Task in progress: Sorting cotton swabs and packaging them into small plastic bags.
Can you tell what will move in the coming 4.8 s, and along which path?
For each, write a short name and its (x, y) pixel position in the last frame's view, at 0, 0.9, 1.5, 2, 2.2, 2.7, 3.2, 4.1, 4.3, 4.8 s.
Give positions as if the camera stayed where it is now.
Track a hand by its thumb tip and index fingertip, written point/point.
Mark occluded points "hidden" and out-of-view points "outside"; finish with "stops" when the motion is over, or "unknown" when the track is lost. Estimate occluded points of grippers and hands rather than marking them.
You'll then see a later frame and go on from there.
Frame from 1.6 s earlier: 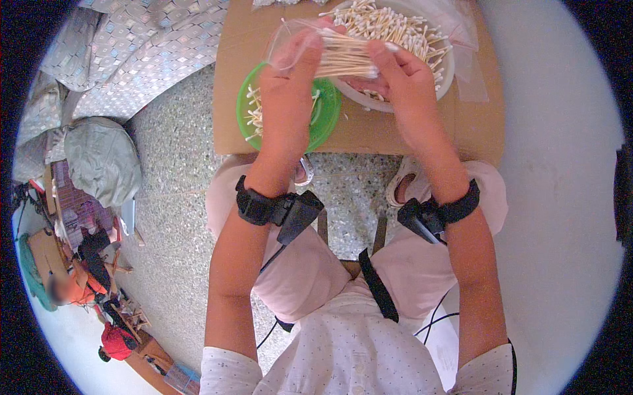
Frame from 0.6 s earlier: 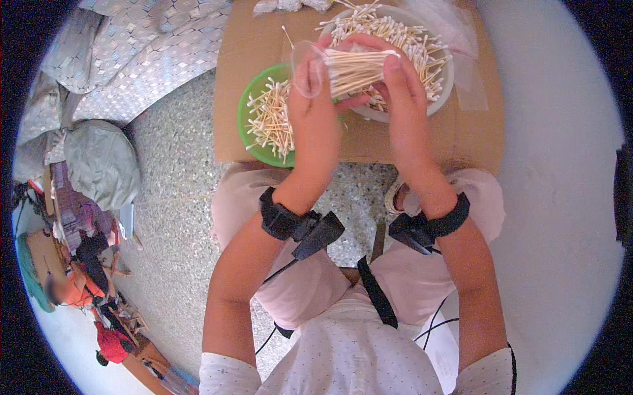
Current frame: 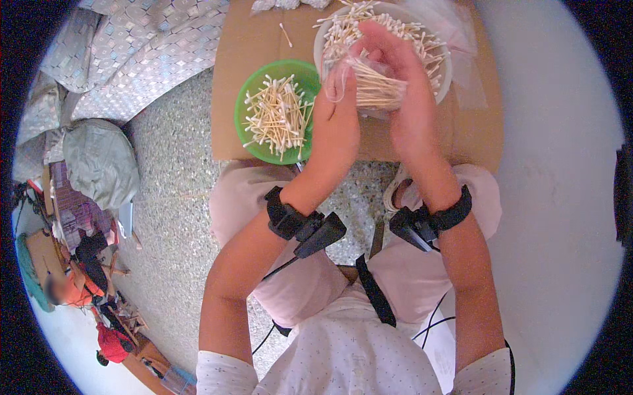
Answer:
small clear plastic bag of cotton swabs: (368, 86) (316, 79) (338, 88) (324, 99) (332, 112) stops
wooden cotton swab: hidden hidden hidden hidden hidden (377, 74) (367, 72) (355, 74) (354, 63) (362, 66)
left hand: (351, 65)/(368, 53) (339, 89)/(329, 53) (332, 99)/(334, 49) (355, 110)/(326, 50) (375, 135)/(357, 55) (371, 91)/(366, 83) (361, 90)/(356, 81) (344, 71)/(336, 63) (346, 68)/(340, 58) (339, 72)/(336, 61)
right hand: (419, 46)/(376, 28) (394, 68)/(398, 51) (394, 71)/(398, 60) (389, 71)/(394, 64) (395, 81)/(402, 75) (380, 72)/(385, 64) (376, 71)/(380, 56) (360, 88)/(355, 78) (368, 82)/(363, 77) (378, 76)/(376, 70)

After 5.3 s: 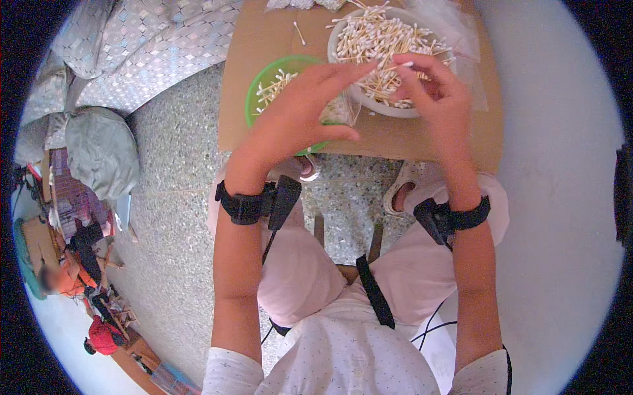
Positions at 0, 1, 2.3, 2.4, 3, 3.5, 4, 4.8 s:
left hand: (355, 129)/(375, 69) (353, 118)/(364, 79) outside outside unknown
right hand: (401, 71)/(397, 61) (358, 112)/(355, 100) (381, 106)/(395, 49) (382, 102)/(396, 47) (364, 99)/(381, 45) (328, 92)/(346, 44) (312, 79)/(321, 36) (306, 82)/(317, 34)

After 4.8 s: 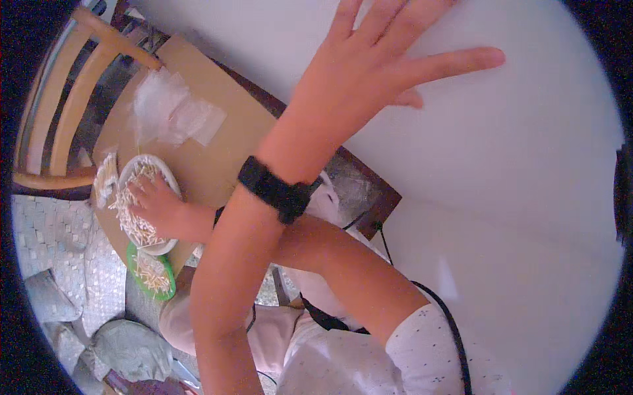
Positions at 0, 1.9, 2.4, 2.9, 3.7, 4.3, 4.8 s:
wooden cotton swab: hidden hidden hidden (151, 201) (142, 219) (137, 210) (136, 207)
left hand: (395, 83)/(486, 53) (118, 230)/(123, 210) (154, 210)/(133, 192) (162, 206)/(145, 189) (133, 221)/(133, 216) (133, 220)/(131, 210) (124, 225)/(140, 215)
right hand: (154, 230)/(129, 203) (163, 213)/(153, 197) (145, 185)/(146, 183) (151, 206)/(155, 200) (147, 225)/(153, 222) (142, 201)/(142, 200) (151, 201)/(149, 194)

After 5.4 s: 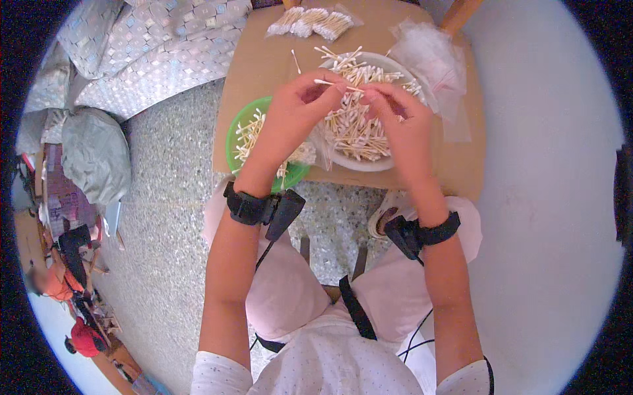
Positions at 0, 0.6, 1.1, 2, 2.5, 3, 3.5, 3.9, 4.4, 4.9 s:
small clear plastic bag of cotton swabs: (309, 153) (309, 153) (316, 152) (316, 136) (319, 139) (314, 155) stops
wooden cotton swab: (342, 86) (371, 91) (366, 95) hidden hidden hidden hidden hidden hidden hidden
wooden cotton swab: hidden hidden hidden hidden hidden hidden (378, 86) (303, 121) (296, 101) (328, 100)
left hand: (339, 90)/(342, 91) (329, 138)/(330, 101) (327, 168)/(340, 121) (325, 149)/(335, 81) (327, 149)/(336, 84) (336, 124)/(334, 90) (341, 119)/(341, 90) (312, 123)/(318, 97) (286, 99)/(288, 97) (306, 103)/(303, 105)
right hand: (365, 98)/(364, 91) (371, 94)/(372, 89) (367, 102)/(370, 94) (327, 133)/(331, 124) (333, 133)/(336, 127) (366, 110)/(374, 89) (376, 97)/(378, 89) (320, 123)/(323, 112) (327, 116)/(333, 115) (348, 108)/(348, 106)

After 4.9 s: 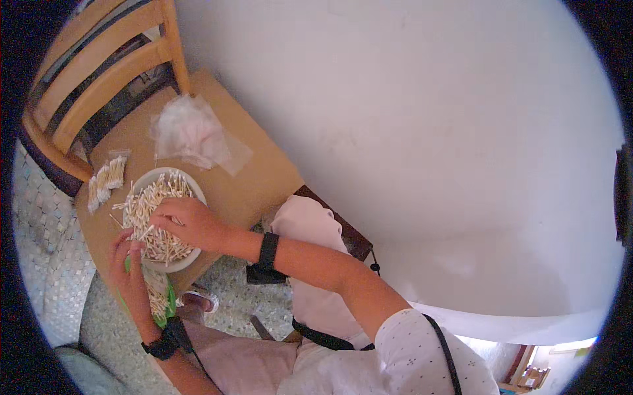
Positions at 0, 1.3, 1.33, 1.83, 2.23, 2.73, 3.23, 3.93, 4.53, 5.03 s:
small clear plastic bag of cotton swabs: (156, 281) (156, 281) (156, 281) (156, 281) (154, 276) (152, 276) (137, 274) (124, 248) (129, 246) (131, 246)
wooden cotton swab: (144, 233) (159, 226) (158, 226) (163, 227) (156, 236) hidden hidden hidden hidden hidden
left hand: (136, 247)/(138, 249) (154, 247)/(150, 240) (154, 247)/(149, 240) (187, 279)/(145, 235) (174, 275)/(139, 235) (170, 270)/(139, 232) (149, 267)/(118, 237) (119, 249)/(96, 229) (130, 250)/(102, 225) (130, 245)/(119, 233)
right hand: (155, 228)/(157, 224) (165, 227)/(161, 223) (164, 226)/(160, 223) (164, 232)/(159, 225) (159, 241)/(154, 229) (167, 262)/(164, 257) (165, 210)/(153, 206) (154, 237)/(152, 228) stops

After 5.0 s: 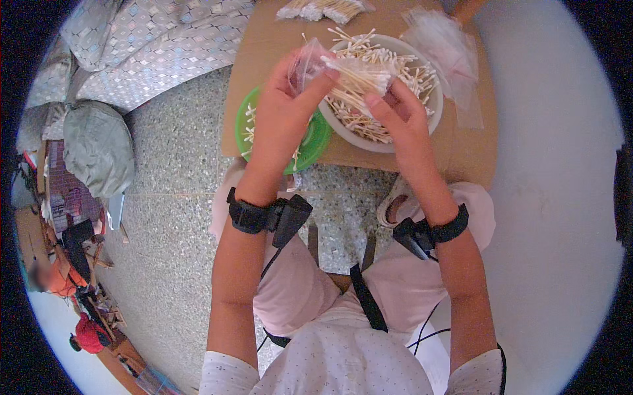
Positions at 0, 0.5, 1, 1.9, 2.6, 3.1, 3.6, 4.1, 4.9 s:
small clear plastic bag of cotton swabs: (345, 79) (350, 82) (337, 82) (355, 89) (359, 86) (359, 86) (352, 83) (366, 91) (364, 93)
left hand: (334, 77)/(326, 56) (338, 88)/(330, 69) (322, 73)/(312, 56) (344, 85)/(341, 61) (352, 83)/(350, 54) (356, 91)/(348, 61) (363, 93)/(347, 47) (360, 99)/(354, 70) (362, 107)/(355, 85)
right hand: (366, 96)/(365, 84) (369, 94)/(369, 82) (361, 101)/(352, 98) (380, 93)/(372, 90) (378, 94)/(374, 86) (380, 93)/(378, 85) (361, 103)/(364, 87) (372, 100)/(379, 87) (363, 114)/(373, 82)

